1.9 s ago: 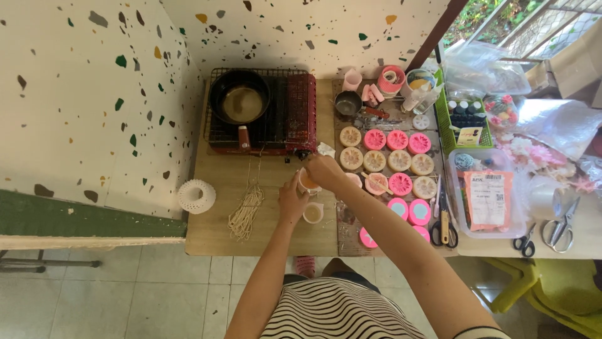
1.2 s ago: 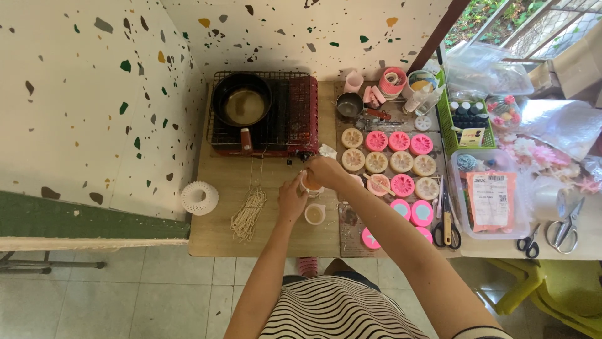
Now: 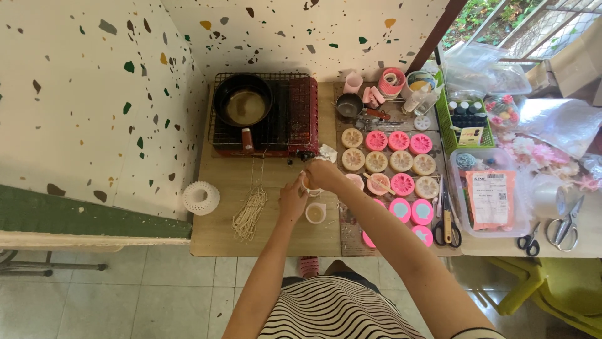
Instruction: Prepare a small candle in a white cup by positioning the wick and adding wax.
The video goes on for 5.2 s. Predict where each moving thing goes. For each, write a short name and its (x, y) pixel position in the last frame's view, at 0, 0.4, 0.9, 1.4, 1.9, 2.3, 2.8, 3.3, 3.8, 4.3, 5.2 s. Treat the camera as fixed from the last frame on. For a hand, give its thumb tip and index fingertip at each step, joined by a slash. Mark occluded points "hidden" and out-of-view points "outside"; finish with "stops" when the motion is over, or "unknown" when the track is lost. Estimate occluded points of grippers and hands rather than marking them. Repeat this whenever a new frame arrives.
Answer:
left hand: (308, 192)/(303, 172) (309, 192)/(303, 172) (306, 193)/(302, 172) (297, 202)/(289, 190) (294, 207)/(289, 195) (295, 203)/(290, 192) (299, 203)/(298, 181) (299, 205)/(300, 181) stops

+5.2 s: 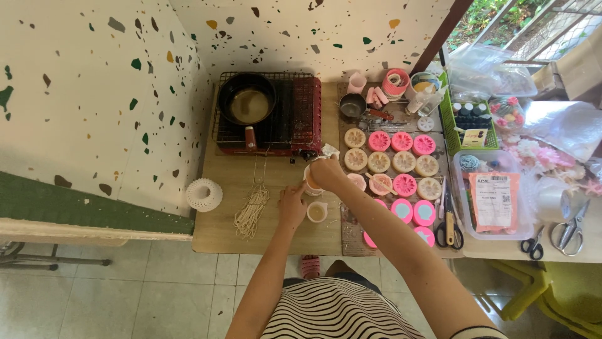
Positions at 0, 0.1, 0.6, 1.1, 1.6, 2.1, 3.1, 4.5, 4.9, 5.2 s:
right hand: (310, 173)/(318, 176) (309, 173)/(318, 176) (309, 173)/(316, 175) (315, 173)/(316, 172) (312, 172)/(314, 171) (313, 176)/(315, 175) (311, 177)/(316, 178) (311, 173)/(314, 172) (308, 176)/(313, 175) (324, 175)/(323, 173)

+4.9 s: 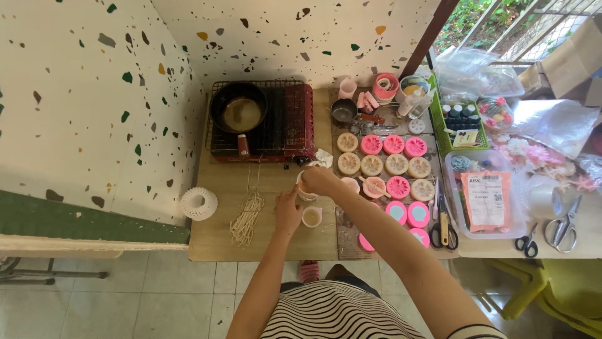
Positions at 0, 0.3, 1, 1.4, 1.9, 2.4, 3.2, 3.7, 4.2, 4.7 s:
metal spoon: (306, 176) (314, 176) (335, 184) (352, 201) stops
left hand: (297, 205)/(298, 183) (294, 208)/(290, 186) (297, 219)/(294, 200) (310, 224)/(305, 199) (309, 223)/(308, 201) stops
right hand: (302, 181)/(307, 180) (316, 180)/(315, 177) (350, 198)/(346, 190) (325, 218)/(325, 214) (320, 216)/(319, 214) (318, 213)/(318, 211) (320, 213)/(320, 213) (318, 215)/(318, 212) (316, 215)/(318, 213) (314, 213)/(314, 210)

